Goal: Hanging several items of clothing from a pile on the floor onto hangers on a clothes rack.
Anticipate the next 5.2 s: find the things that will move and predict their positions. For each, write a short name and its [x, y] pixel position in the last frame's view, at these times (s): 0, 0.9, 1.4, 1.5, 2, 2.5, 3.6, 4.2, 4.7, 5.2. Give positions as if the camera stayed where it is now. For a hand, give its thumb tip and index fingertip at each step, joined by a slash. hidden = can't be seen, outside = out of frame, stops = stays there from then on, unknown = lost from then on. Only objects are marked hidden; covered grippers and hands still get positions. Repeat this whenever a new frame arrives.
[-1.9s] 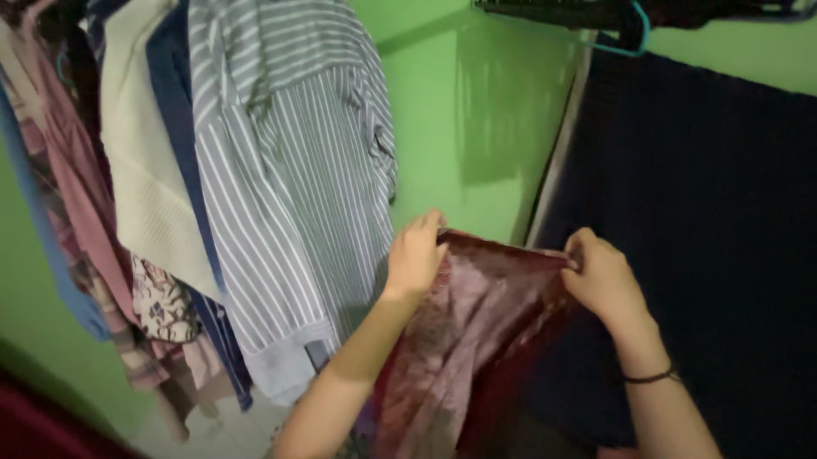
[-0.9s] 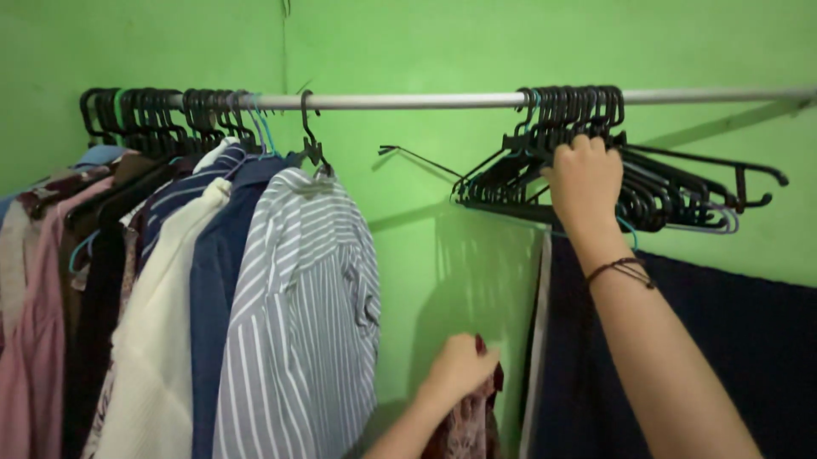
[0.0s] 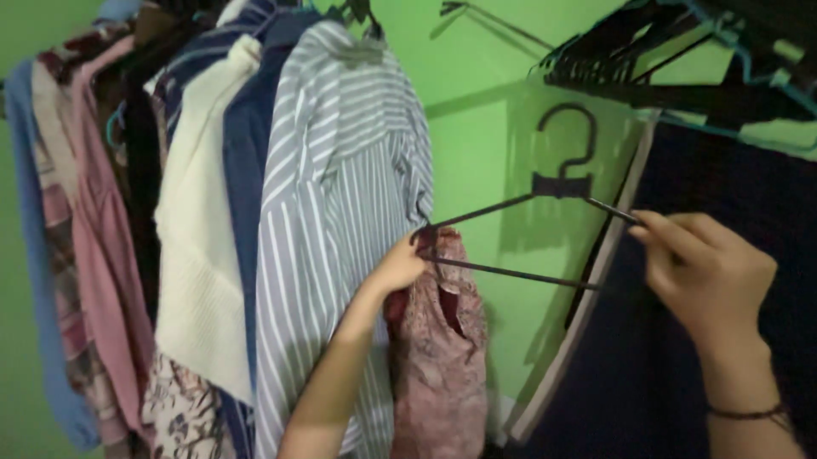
maroon batik blouse: [438, 344] [459, 407] [492, 397] [499, 400] [569, 408] [586, 382] [586, 204] [566, 189] [537, 183] [529, 192]
black plastic hanger: [559, 210] [525, 322] [513, 296] [533, 286] [619, 299] [616, 281] [586, 5] outside stops
left hand: [432, 258]/[448, 234] [501, 296]/[498, 298] [490, 278]/[467, 268] [511, 278]/[497, 265] [554, 297]/[539, 285] [567, 290]/[567, 260] [470, 60]/[455, 90] [476, 140]/[462, 143] [488, 131]/[476, 107] [495, 163]/[480, 113]
right hand: [640, 220]/[642, 220] [495, 368]/[488, 361] [567, 302]/[569, 313] [547, 329]/[555, 329] [634, 309]/[645, 296] [625, 302]/[639, 283] outside [616, 118]/[647, 120] [531, 190]/[548, 196] [531, 206]/[524, 184]

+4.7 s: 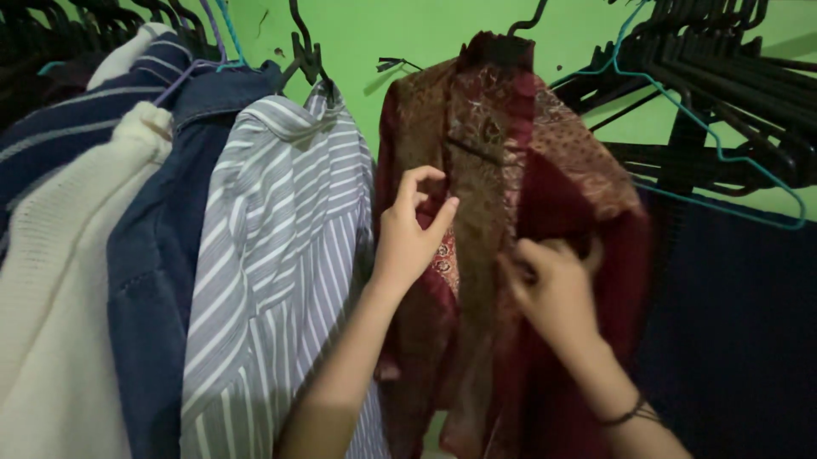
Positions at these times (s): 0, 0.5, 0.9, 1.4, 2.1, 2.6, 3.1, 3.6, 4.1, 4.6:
maroon batik blouse: [511, 255] [505, 267] [516, 268] [507, 272] [509, 274] [512, 270] [507, 264] [508, 266] [509, 269] [498, 268]
left hand: [454, 204]/[435, 178] [464, 236]/[440, 184] [478, 265]/[451, 235] [480, 266]/[486, 252] [488, 268]/[489, 269] [499, 268]/[501, 262] [498, 257]/[501, 253] [490, 250]/[490, 238] [467, 242]/[460, 234] [474, 246]/[472, 245]
right hand: [505, 262]/[523, 266] [510, 282]/[499, 259] [516, 255]/[522, 249] [515, 265]/[515, 250] [517, 270]/[512, 257] [524, 262]/[521, 252] [506, 283]/[523, 251] [515, 285]/[508, 254] [586, 257]/[581, 240] [532, 267]/[540, 249]

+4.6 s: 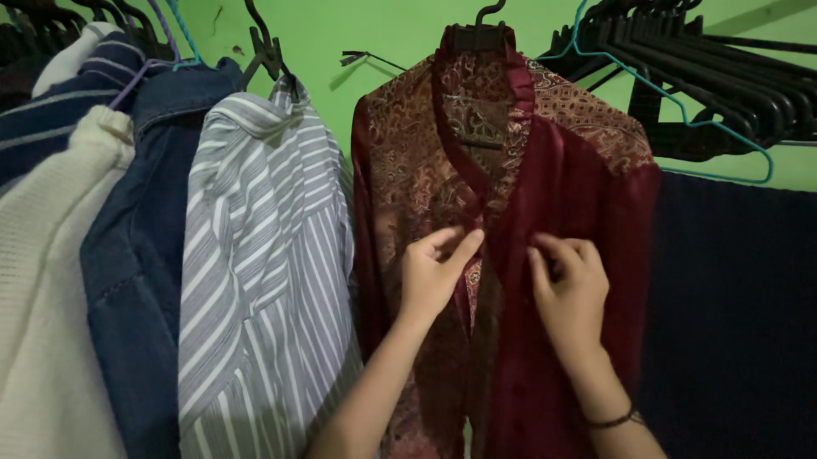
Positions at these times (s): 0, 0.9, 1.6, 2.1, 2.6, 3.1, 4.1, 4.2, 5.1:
maroon batik blouse: [500, 255] [513, 255] [510, 256] [505, 257] [507, 258] [508, 254] [504, 258] [501, 244] [505, 238]
black plastic hanger: [477, 51] [477, 51] [477, 51] [477, 51] [477, 51] [477, 51] [477, 51] [477, 51] [479, 32]
left hand: [475, 234]/[472, 234] [479, 238]/[488, 242] [492, 239]/[497, 235] [504, 233]/[503, 229] [478, 223]/[493, 231] [495, 232]/[503, 228] [371, 119]/[352, 91] [374, 115]/[356, 79] [356, 113]/[364, 117]
right hand: [535, 251]/[542, 233] [515, 253]/[516, 239] [523, 238]/[520, 229] [521, 232]/[521, 225] [528, 229]/[524, 224] [513, 243]/[517, 225] [606, 147]/[633, 128] [593, 146]/[620, 112] [677, 101]/[653, 101]

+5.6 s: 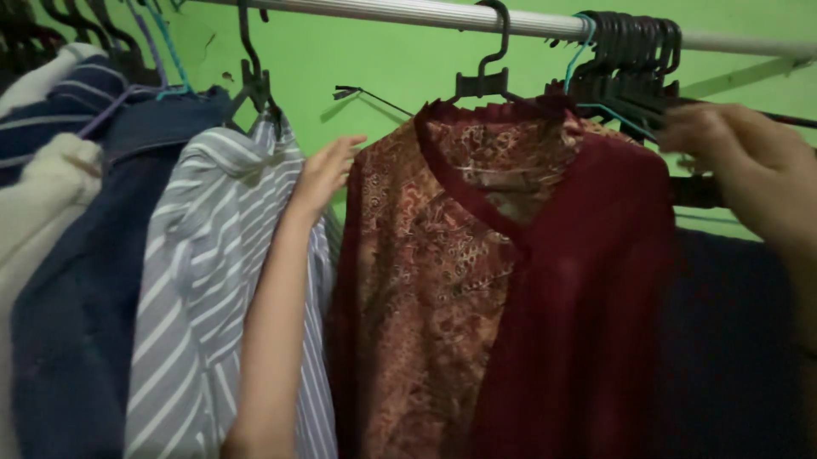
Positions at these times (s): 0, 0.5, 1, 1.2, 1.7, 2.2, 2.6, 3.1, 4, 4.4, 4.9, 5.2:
maroon batik blouse: [504, 300] [503, 294] [499, 292] [493, 294] [498, 300] [430, 298] [429, 307] [367, 289] [361, 297] [415, 327] [407, 365] [407, 365]
black plastic hanger: [481, 92] [489, 85] [486, 89] [481, 87] [478, 84] [474, 77] [437, 80] [401, 72] [384, 82] [602, 124] [712, 138] [712, 138]
left hand: [348, 143]/[362, 139] [357, 115]/[362, 124] [370, 124]/[372, 127] [345, 123]/[351, 126] [347, 150]/[345, 136] [399, 127]/[382, 111] [339, 146]/[313, 152] [321, 140]/[259, 136] [268, 220]/[250, 177] [422, 287]/[410, 234] [587, 388]/[578, 368] [515, 254]/[508, 240]
right hand: [697, 118]/[674, 118] [629, 120]/[618, 141] [604, 129]/[592, 145] [621, 145]/[609, 187] [631, 182]/[600, 193] [478, 200]/[458, 206] [439, 135]/[437, 112] [396, 139]/[389, 139] [305, 153]/[307, 123] [389, 237]/[384, 207] [566, 354]/[550, 346] [563, 344]/[545, 345]

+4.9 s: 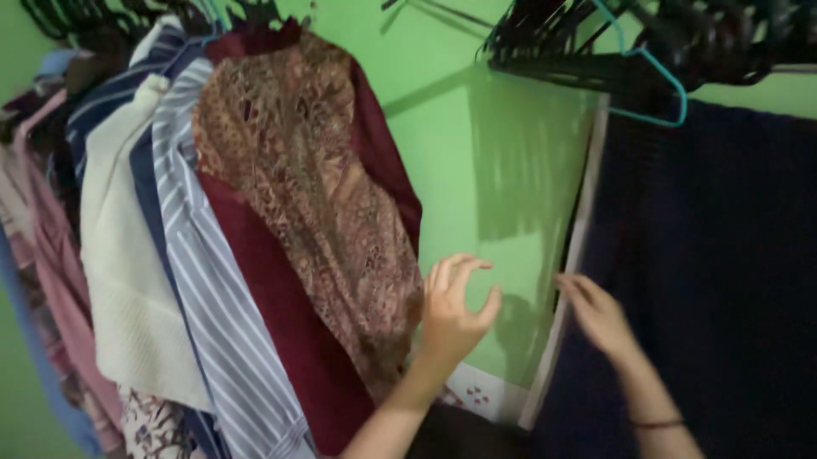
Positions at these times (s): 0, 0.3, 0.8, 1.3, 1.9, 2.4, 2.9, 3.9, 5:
maroon batik blouse: [313, 223] [313, 223] [348, 191] [340, 169] [347, 177] [361, 173] [361, 178] [272, 198] [272, 198]
black plastic hanger: [259, 15] [259, 15] [259, 15] outside outside outside outside hidden hidden
left hand: [495, 288]/[485, 266] [332, 126]/[313, 111] [257, 79]/[262, 94] [247, 29]/[239, 61] [251, 71]/[202, 17] [255, 76]/[274, 85] [292, 102]/[258, 62] [525, 343]/[521, 325] outside
right hand: [568, 287]/[558, 278] [570, 277]/[556, 277] [411, 74]/[415, 68] [404, 28]/[407, 27] [415, 61]/[402, 76] [434, 40]/[428, 38] [425, 74]/[418, 73] [579, 360]/[595, 345] outside

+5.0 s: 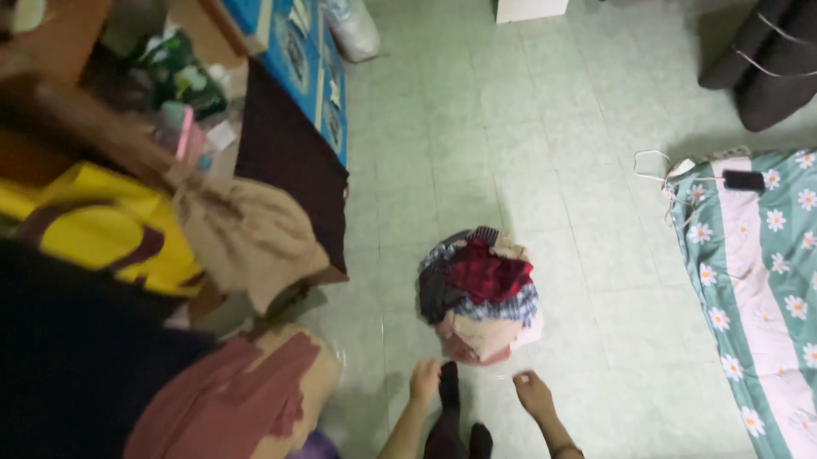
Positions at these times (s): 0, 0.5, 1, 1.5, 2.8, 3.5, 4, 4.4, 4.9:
red and black plaid shirt: [488, 272] [488, 272] [498, 267] [493, 260] [325, 276] outside outside outside outside
left hand: [436, 356]/[439, 355] [466, 290]/[461, 288] [467, 280]/[467, 290] [471, 252]/[471, 248] [254, 443]/[156, 379] outside outside outside outside
right hand: [515, 374]/[517, 374] [494, 308]/[508, 294] [499, 284]/[501, 279] [513, 284]/[514, 275] [312, 379]/[308, 351] outside outside outside outside

